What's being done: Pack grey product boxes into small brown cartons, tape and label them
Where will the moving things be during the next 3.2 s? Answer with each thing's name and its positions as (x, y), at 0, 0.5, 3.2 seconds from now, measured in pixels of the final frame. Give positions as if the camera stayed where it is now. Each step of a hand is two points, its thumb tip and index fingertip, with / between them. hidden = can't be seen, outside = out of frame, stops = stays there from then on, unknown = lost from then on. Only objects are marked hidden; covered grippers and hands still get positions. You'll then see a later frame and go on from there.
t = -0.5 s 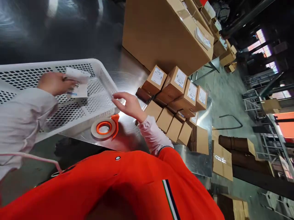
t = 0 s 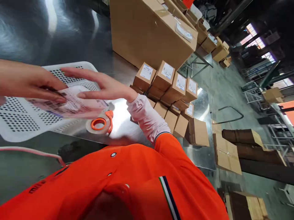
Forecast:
strip of white shipping labels: (73, 103) (145, 131) (150, 127)
right hand: (85, 92)/(65, 78) (154, 114)/(158, 121) (150, 131)/(149, 128)

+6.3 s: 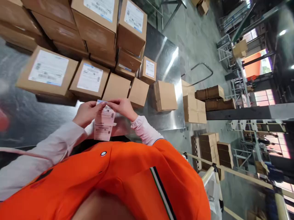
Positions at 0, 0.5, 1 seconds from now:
strip of white shipping labels: (104, 121) (107, 109) (100, 109)
left hand: (107, 104)/(103, 108) (111, 112)/(106, 115) (103, 115)/(99, 119)
right hand: (104, 104)/(105, 104) (115, 78)/(122, 72) (110, 126)/(106, 120)

